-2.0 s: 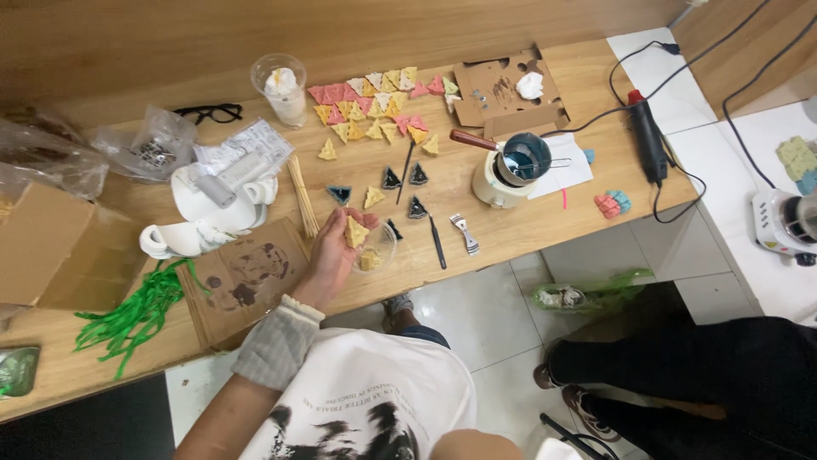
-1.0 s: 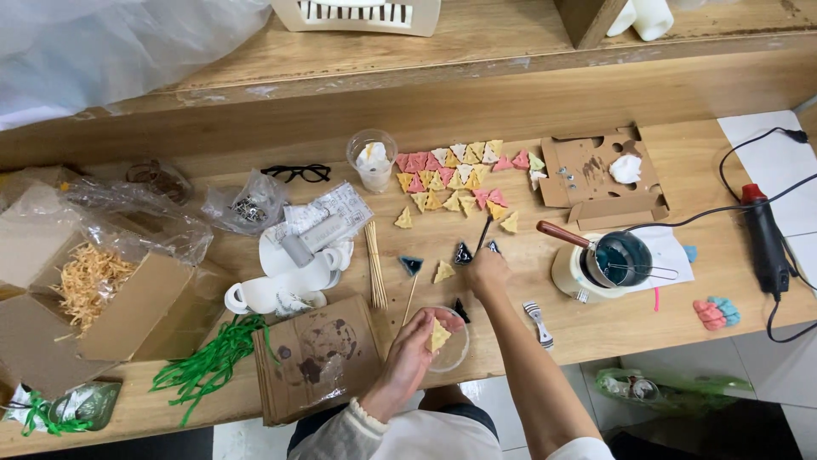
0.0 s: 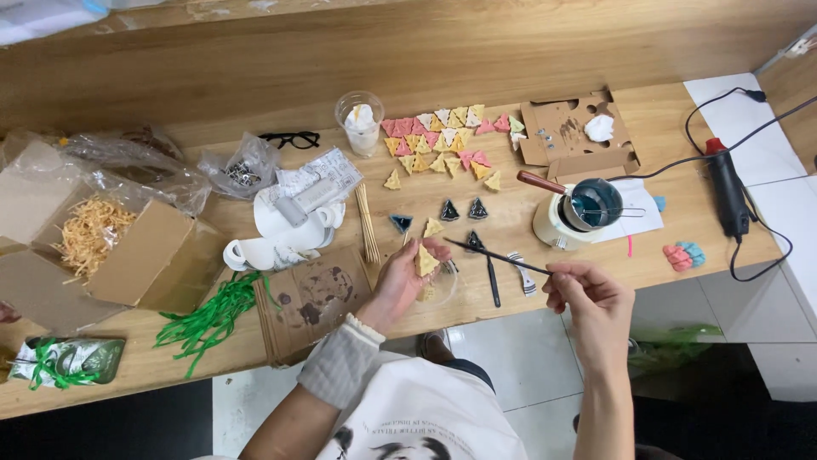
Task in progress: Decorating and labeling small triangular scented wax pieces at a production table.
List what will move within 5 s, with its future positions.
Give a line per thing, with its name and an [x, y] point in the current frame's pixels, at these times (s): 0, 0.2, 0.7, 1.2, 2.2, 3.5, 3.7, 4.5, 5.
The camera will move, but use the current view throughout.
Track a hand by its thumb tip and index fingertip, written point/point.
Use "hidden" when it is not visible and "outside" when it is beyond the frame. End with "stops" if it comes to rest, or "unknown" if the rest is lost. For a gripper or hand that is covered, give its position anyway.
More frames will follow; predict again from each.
thin black brush: [500, 257] [477, 292] [477, 291] [483, 291] [483, 288] [479, 280] [484, 266] [506, 278] hidden
shallow clear plastic cup: [433, 280] [433, 280] [433, 280] [433, 280] [433, 280] [433, 280] [433, 280] [433, 280] [431, 304]
left hand: [413, 242]/[434, 244] [416, 239]/[444, 245] [423, 249]/[437, 244] [410, 240]/[431, 243] [414, 239]/[441, 245] [403, 234]/[428, 235] [404, 231]/[428, 232] [420, 237]/[425, 232] [436, 270]/[435, 259]
right hand: [554, 275]/[547, 267] [517, 282]/[508, 277] [473, 287]/[468, 284] [472, 286]/[468, 282] [476, 288]/[470, 282] [476, 278]/[469, 271] [481, 265]/[473, 259] [491, 271]/[487, 261] [465, 263]/[458, 251]

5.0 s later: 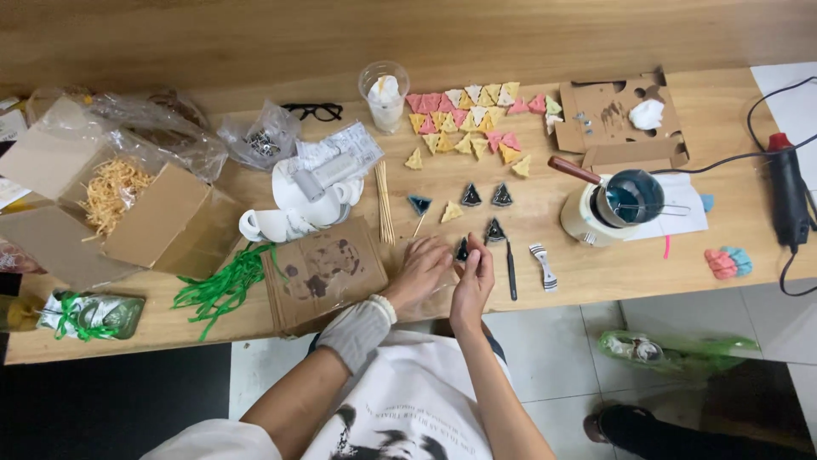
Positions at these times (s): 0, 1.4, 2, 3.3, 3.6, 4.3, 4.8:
thin black brush: hidden [500, 243] [471, 242] [478, 242] [481, 245] [490, 244] [497, 254]
shallow clear plastic cup: [438, 291] [437, 253] [422, 252] [425, 246] [427, 244] [450, 245] [456, 258]
left hand: [446, 256]/[447, 244] [424, 268]/[426, 262] [411, 265]/[417, 263] [430, 256]/[435, 254] [429, 258]/[438, 256] [441, 256]/[455, 253] [435, 259]/[444, 246]
right hand: [476, 251]/[471, 237] [471, 257]/[475, 249] [449, 250]/[458, 255] [453, 249]/[461, 253] [455, 248]/[466, 256] [466, 244]/[473, 255] [476, 251]/[482, 267]

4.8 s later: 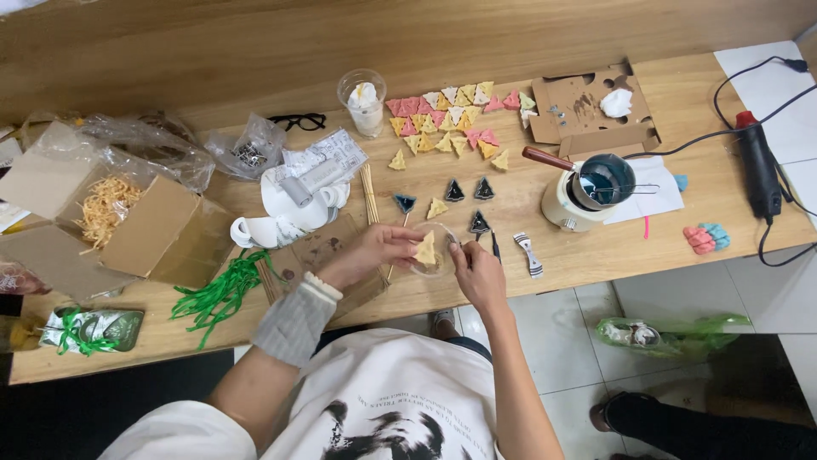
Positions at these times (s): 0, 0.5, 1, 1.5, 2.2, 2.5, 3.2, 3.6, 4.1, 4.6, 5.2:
yellow triangular wax piece: [425, 250] [424, 244] [422, 246] [422, 239] [370, 237] [366, 232] [389, 223] [387, 225] stops
thin black brush: [475, 245] [499, 267] [482, 264] [488, 264] [428, 230] [425, 227] [426, 255] [430, 257] [421, 254] [425, 254] [434, 256]
left hand: [415, 254]/[424, 241] [414, 242]/[422, 228] [413, 243]/[423, 236] [411, 239]/[422, 232] [356, 241]/[367, 232] [358, 236]/[364, 225] [382, 228]/[383, 219] [380, 230]/[378, 219] [377, 238]/[372, 211] [375, 242]/[376, 216] [376, 234]/[376, 212]
right hand: [454, 244]/[463, 259] [501, 266]/[491, 258] [486, 266]/[475, 261] [486, 263]/[476, 257] [421, 239]/[422, 227] [416, 235]/[418, 224] [432, 252]/[426, 253] [435, 254]/[425, 253] [429, 251]/[421, 249] [433, 252]/[425, 250] [440, 252]/[430, 250]

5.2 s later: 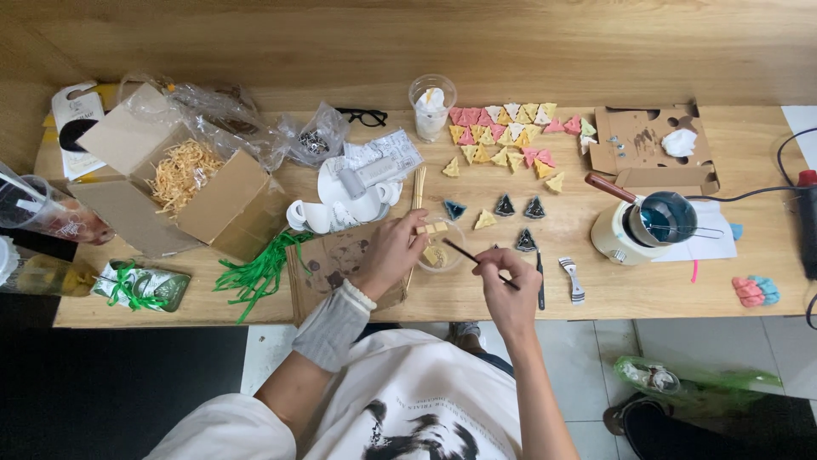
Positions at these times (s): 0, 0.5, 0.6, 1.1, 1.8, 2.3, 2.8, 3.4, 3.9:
yellow triangular wax piece: [431, 229] [433, 227] [433, 227] [434, 231] [437, 225] [435, 221] [449, 216] stops
thin black brush: [481, 263] [487, 254] [486, 257] [489, 249] [479, 259] [475, 267] [470, 263] [475, 262] [479, 263]
left hand: [424, 234]/[427, 213] [421, 224]/[425, 215] [421, 222]/[427, 215] [422, 225]/[432, 219] [429, 228]/[430, 214] [424, 223]/[425, 214] [438, 217]/[442, 207] [443, 222]/[448, 207] [438, 217]/[444, 203]

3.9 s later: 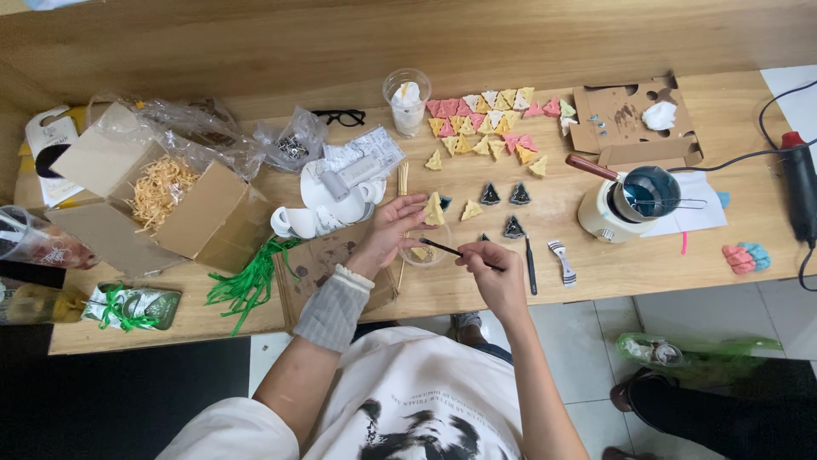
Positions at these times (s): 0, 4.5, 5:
yellow triangular wax piece: [433, 211] [395, 212] [403, 216]
thin black brush: [463, 256] hidden [483, 222]
left hand: [420, 213]/[426, 198] [381, 220]/[385, 208] [395, 224]/[398, 208]
right hand: [471, 252]/[464, 250] [719, 357]/[744, 321] [485, 219]/[472, 214]

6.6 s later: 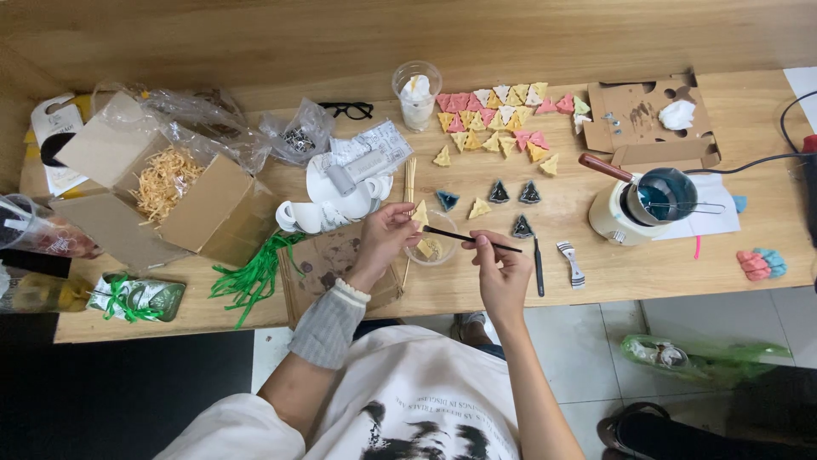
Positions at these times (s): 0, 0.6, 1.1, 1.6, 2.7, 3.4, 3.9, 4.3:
yellow triangular wax piece: [420, 216] [422, 215] [424, 217] [418, 222] [358, 246] hidden hidden hidden
thin black brush: [472, 239] [471, 239] [491, 243] [485, 240] [520, 233] [629, 282] [633, 300] [627, 288]
left hand: [417, 223]/[415, 207] [414, 219]/[415, 216] [418, 220]/[420, 217] [423, 233]/[420, 212] [352, 244]/[346, 225] [388, 225]/[380, 219] [455, 205]/[461, 179] [477, 221]/[475, 193]
right hand: [483, 236]/[475, 234] [485, 237]/[475, 233] [490, 239]/[484, 236] [489, 240]/[481, 235] [533, 232]/[522, 228] [648, 287]/[639, 279] [653, 305]/[646, 297] [634, 294]/[631, 285]

